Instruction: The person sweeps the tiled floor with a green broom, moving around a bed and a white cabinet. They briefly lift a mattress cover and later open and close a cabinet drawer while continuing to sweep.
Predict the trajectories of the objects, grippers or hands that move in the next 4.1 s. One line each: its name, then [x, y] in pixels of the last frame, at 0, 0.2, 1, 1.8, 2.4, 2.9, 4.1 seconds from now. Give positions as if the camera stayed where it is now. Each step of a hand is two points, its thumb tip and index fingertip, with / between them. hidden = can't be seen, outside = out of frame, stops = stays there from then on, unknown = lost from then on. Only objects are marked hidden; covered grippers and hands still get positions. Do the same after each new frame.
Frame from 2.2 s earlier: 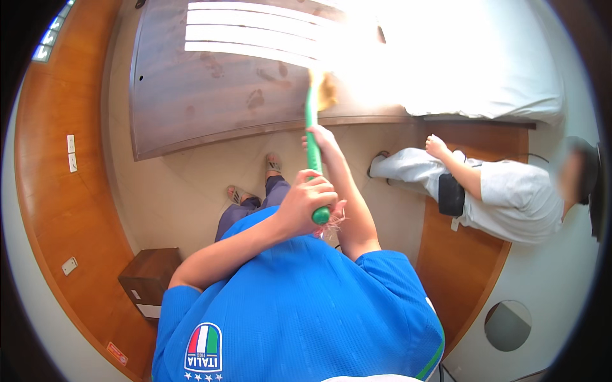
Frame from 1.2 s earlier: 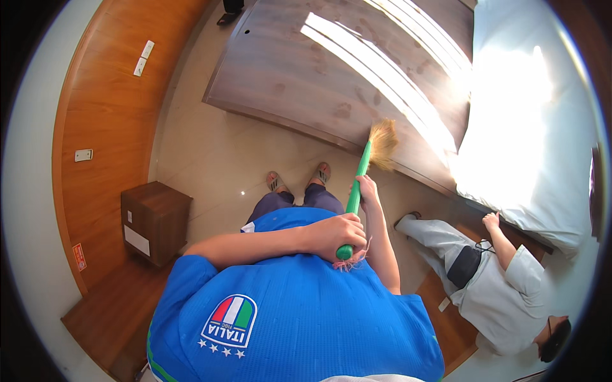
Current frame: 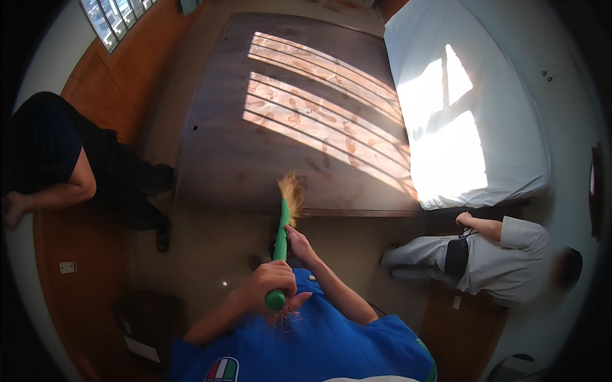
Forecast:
green broom with straw bristles: [283, 232] [280, 220] [242, 183] [120, 151] [175, 148] [143, 143] [321, 325]
left hand: [306, 297]/[286, 298] [310, 277]/[293, 274] [243, 203]/[230, 209] [67, 139]/[70, 157] [171, 121]/[155, 132] [103, 97]/[98, 117] [247, 229]/[238, 221]
right hand: [285, 233]/[281, 228] [273, 240]/[274, 219] [254, 213]/[262, 193] [226, 218]/[236, 212] [252, 237]/[262, 234] [237, 265]/[248, 264] [318, 324]/[322, 324]

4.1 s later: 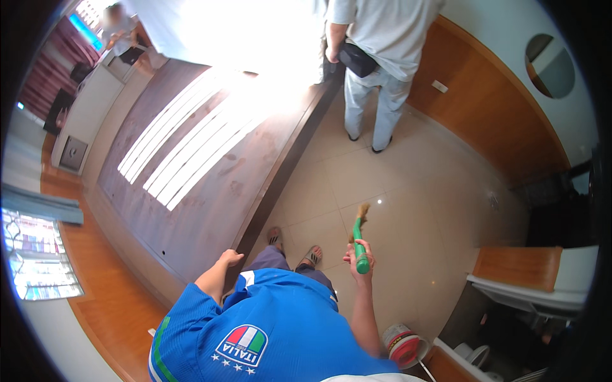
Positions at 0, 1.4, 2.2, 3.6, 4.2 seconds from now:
green broom with straw bristles: [359, 241] [372, 188] [322, 129] [336, 103] [336, 103]
folded gray mattress with white cover: [244, 31] [244, 31] [244, 31] outside outside
left hand: [244, 256]/[237, 259] [253, 195]/[251, 203] [233, 195]/[234, 202] outside outside
right hand: [348, 245]/[356, 240] [367, 179]/[364, 181] [324, 118]/[324, 118] [353, 118]/[354, 121] outside

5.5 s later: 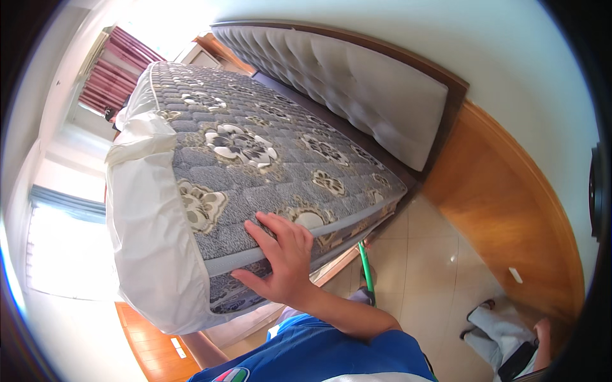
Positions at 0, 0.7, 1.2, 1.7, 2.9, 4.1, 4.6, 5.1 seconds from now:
folded gray mattress with white cover: [249, 181] [225, 189] [253, 128] [277, 120] [188, 235] [187, 220] [202, 201] [224, 177]
left hand: [141, 288]/[133, 277] [150, 286]/[142, 278] [152, 280]/[157, 277] [247, 298]/[167, 276] [128, 314]/[124, 301] [138, 330]/[141, 307] [114, 295]/[124, 283] [117, 306]/[125, 297]
right hand: [233, 271]/[250, 223] [345, 215]/[347, 187] [316, 190]/[323, 176] [310, 182]/[318, 164] [248, 273]/[258, 268] [235, 302]/[244, 264] [142, 314]/[141, 259] [165, 306]/[178, 256]

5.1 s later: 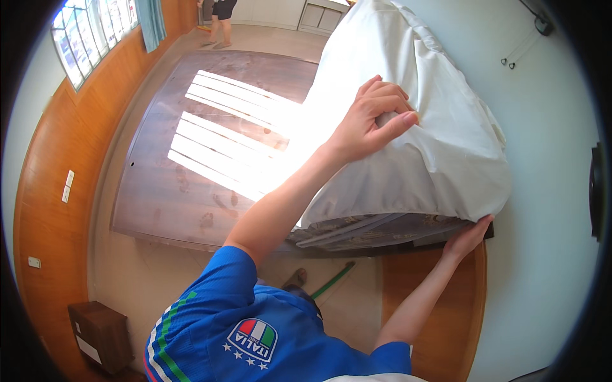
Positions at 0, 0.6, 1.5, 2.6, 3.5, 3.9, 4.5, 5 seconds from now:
folded gray mattress with white cover: [397, 143] [400, 151] [390, 143] [392, 154] [405, 164] [408, 154] [432, 142] [424, 152]
left hand: [410, 117]/[411, 125] [349, 204]/[303, 144] [275, 109]/[237, 100] [319, 125]/[269, 97] [311, 212]/[297, 197] [308, 217]/[305, 198] [443, 242]/[432, 205] [453, 250]/[448, 207]
right hand: [492, 218]/[488, 204] [411, 229]/[410, 220] [386, 210]/[413, 189] [387, 222]/[411, 193] [420, 250]/[419, 239] [429, 246]/[427, 235] [481, 229]/[477, 225] [459, 255]/[459, 252]

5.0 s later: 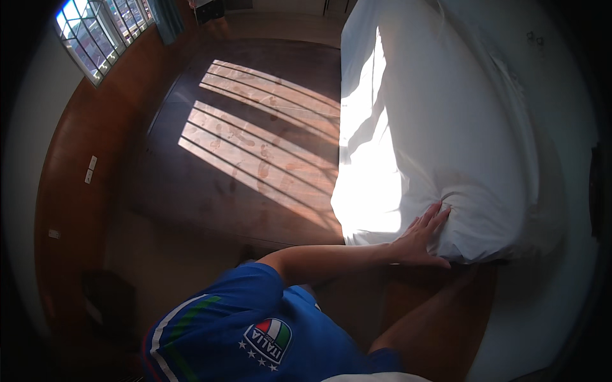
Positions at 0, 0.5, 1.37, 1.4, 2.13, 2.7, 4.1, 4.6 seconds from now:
green broom with straw bristles: [324, 288] [324, 288] [324, 288] [324, 288] [297, 306] [323, 329] [127, 224] [137, 228]
folded gray mattress with white cover: [430, 138] [391, 132] stops
left hand: [446, 265]/[447, 208] [322, 297]/[335, 278] [224, 280]/[222, 279] [233, 288]/[231, 286] [228, 299]/[222, 286] [221, 312]/[214, 308] [128, 287]/[133, 292] [132, 281]/[137, 286]
right hand: [469, 268]/[471, 264] [298, 318]/[297, 322] [306, 314]/[312, 312] [310, 316]/[317, 312] [325, 282]/[334, 283] [327, 329]/[331, 328] [123, 233]/[128, 227] [135, 242]/[138, 240]

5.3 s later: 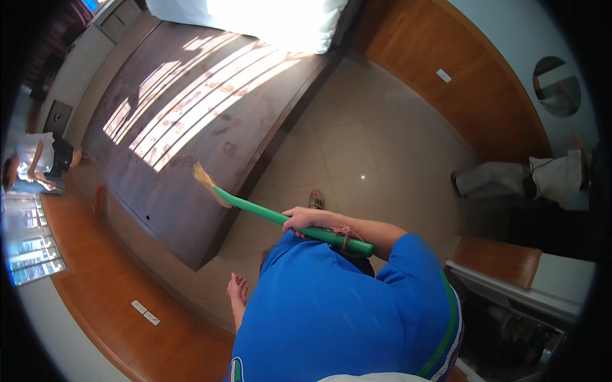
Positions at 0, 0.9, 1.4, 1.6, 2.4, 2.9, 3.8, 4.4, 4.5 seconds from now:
green broom with straw bristles: [273, 217] [377, 151] [371, 95] [372, 89] [418, 119] [372, 63] [382, 65] [381, 67] [379, 71]
left hand: [232, 274]/[237, 276] [284, 133]/[280, 141] [273, 100]/[268, 108] [281, 84]/[274, 92] [327, 63]/[319, 69] [325, 38]/[319, 42] [306, 37]/[298, 42] [320, 40]/[315, 46] [313, 34]/[305, 39]
right hand: [286, 231]/[282, 227] [376, 160]/[375, 161] [373, 107]/[374, 109] [380, 96]/[379, 98] [423, 126]/[419, 128] [383, 67]/[380, 69] [393, 69]/[389, 72] [395, 73]/[391, 76] [391, 77]/[388, 80]

